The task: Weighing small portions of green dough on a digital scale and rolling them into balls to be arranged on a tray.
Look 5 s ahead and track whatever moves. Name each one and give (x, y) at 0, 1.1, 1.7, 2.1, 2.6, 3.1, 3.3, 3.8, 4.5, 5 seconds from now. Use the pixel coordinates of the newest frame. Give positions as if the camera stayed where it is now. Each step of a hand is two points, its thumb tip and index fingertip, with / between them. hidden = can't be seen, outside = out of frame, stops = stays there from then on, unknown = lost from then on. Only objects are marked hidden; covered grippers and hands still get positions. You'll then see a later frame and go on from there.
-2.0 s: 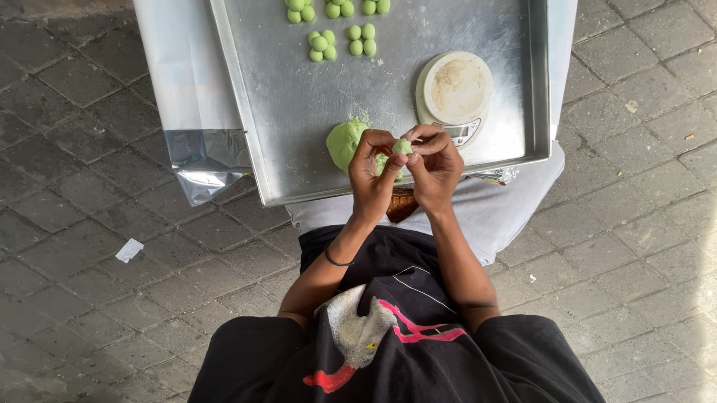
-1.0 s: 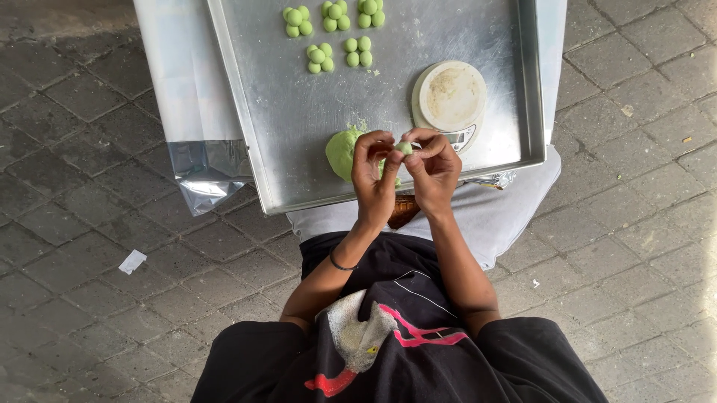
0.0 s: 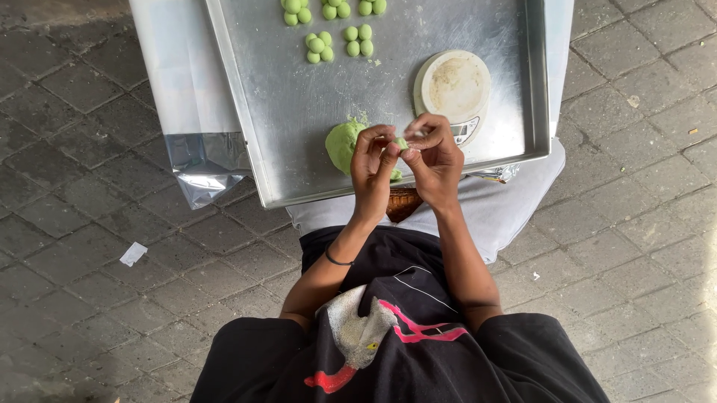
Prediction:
small green dough ball: (401, 144) (397, 142) (403, 156) (400, 146) (391, 159) (399, 149) (397, 151) (400, 140) (397, 146) (378, 160)
left hand: (396, 144)/(392, 128) (386, 142)/(388, 134) (391, 152)/(396, 132) (398, 152)/(397, 136) (384, 145)/(387, 142) (403, 157)/(399, 137) (393, 152)/(384, 125) (400, 147)/(398, 129) (386, 147)/(391, 122) (362, 141)/(394, 102)
right hand: (402, 143)/(407, 140) (403, 149)/(403, 136) (408, 156)/(412, 150) (404, 147)/(404, 142) (393, 159)/(399, 149) (405, 147)/(400, 146) (400, 153)/(406, 149) (408, 141)/(405, 134) (405, 142)/(406, 142) (380, 168)/(392, 159)

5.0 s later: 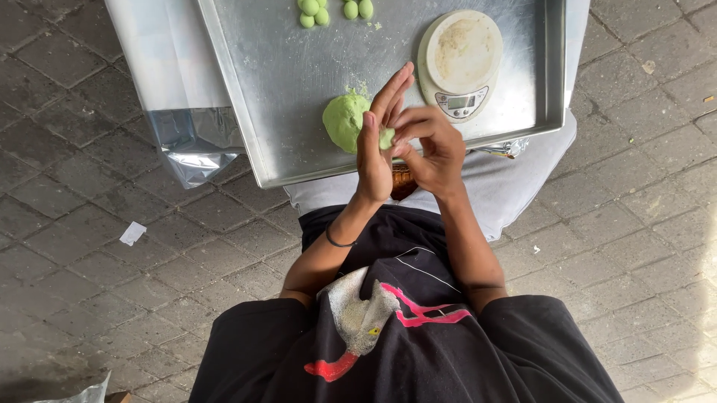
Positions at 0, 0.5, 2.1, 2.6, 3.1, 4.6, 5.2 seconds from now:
small green dough ball: (387, 139) (375, 143) hidden hidden (439, 207) hidden hidden
left hand: (370, 118)/(405, 74) (355, 117)/(388, 74) (406, 125)/(420, 94) (419, 154)/(447, 108) (422, 170)/(445, 122) (373, 136)/(411, 108) (393, 169)/(435, 118)
right hand: (388, 148)/(401, 137) (380, 142)/(383, 133) (418, 286)/(369, 163) (414, 246)/(397, 139) (428, 282)/(405, 162) (407, 243)/(394, 136) (405, 277)/(374, 188)

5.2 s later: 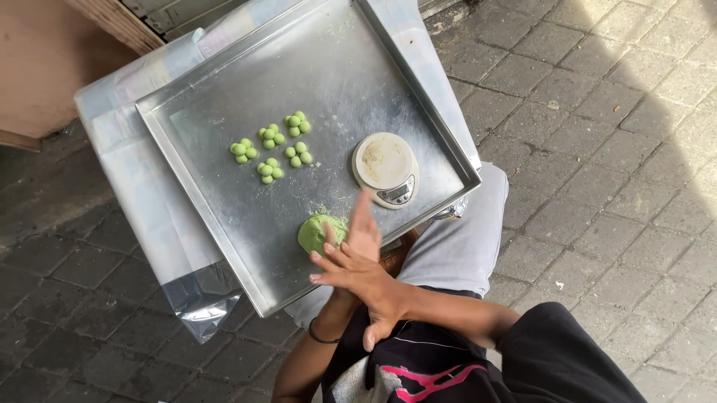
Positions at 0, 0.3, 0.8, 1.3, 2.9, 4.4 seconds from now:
left hand: (331, 252)/(352, 201) (320, 233)/(357, 196) (319, 254)/(335, 208) (326, 249)/(359, 215) (312, 237)/(355, 197) (299, 219)/(339, 182)
right hand: (366, 340)/(315, 272) (359, 338)/(316, 264) (351, 335)/(320, 270) (355, 283)/(332, 221) (347, 296)/(332, 229) (337, 310)/(310, 243)

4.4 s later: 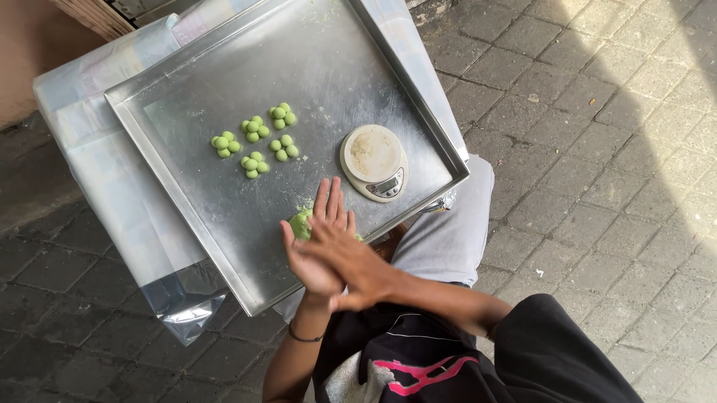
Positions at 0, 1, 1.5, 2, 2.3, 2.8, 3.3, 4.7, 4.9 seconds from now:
small green dough ball: hidden (326, 239) (318, 215) (315, 217) (312, 216) (308, 219) hidden hidden hidden
left hand: (287, 219)/(327, 181) (294, 211)/(310, 188) (323, 222)/(315, 202) (318, 220)/(312, 211) (312, 218)/(307, 212) (287, 219)/(278, 184) (283, 228)/(301, 173) (344, 276)/(342, 201) (318, 237)/(344, 201)
right hand: (328, 310)/(298, 243) (329, 248)/(324, 230) (320, 214)/(318, 215) (313, 224)/(307, 216) (311, 224)/(309, 216) (307, 233)/(296, 213) (326, 296)/(283, 239) (348, 326)/(310, 242) (343, 298)/(310, 224)

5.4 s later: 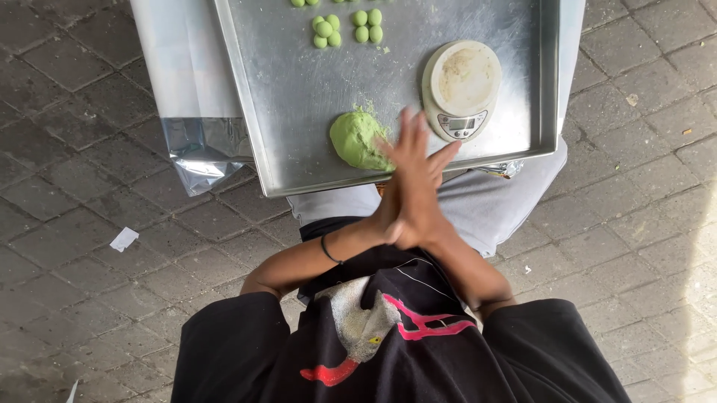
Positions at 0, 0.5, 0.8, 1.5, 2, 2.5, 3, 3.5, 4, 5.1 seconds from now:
small green dough ball: hidden hidden hidden hidden hidden hidden hidden (386, 150) (386, 47) (368, 17)
left hand: (397, 205)/(435, 132) (366, 136)/(420, 115) (385, 152)/(434, 127) (391, 129)/(435, 124) (373, 112)/(404, 86) (388, 115)/(432, 106) (403, 142)/(440, 112) (379, 100)/(399, 74) (376, 113)/(366, 83) (385, 169)/(386, 118)
right hand: (387, 240)/(377, 133) (371, 258)/(362, 160) (370, 246)/(368, 147) (376, 213)/(377, 122) (371, 241)/(358, 144) (387, 194)/(393, 104) (372, 188)/(372, 122) (380, 156)/(382, 134) (380, 60)/(388, 36) (376, 49)/(382, 28)

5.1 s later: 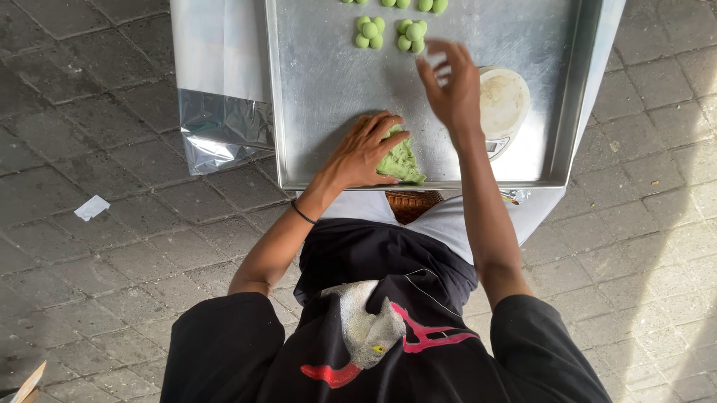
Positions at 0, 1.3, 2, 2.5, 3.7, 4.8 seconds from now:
pinched piece of green dough: hidden (420, 171) (445, 163) (483, 126) (498, 110) (493, 106)
right hand: (414, 65)/(424, 45) (415, 169)/(417, 161) (440, 165)/(442, 164) (480, 132)/(489, 118) (409, 175)/(414, 154) (493, 110)/(498, 103)

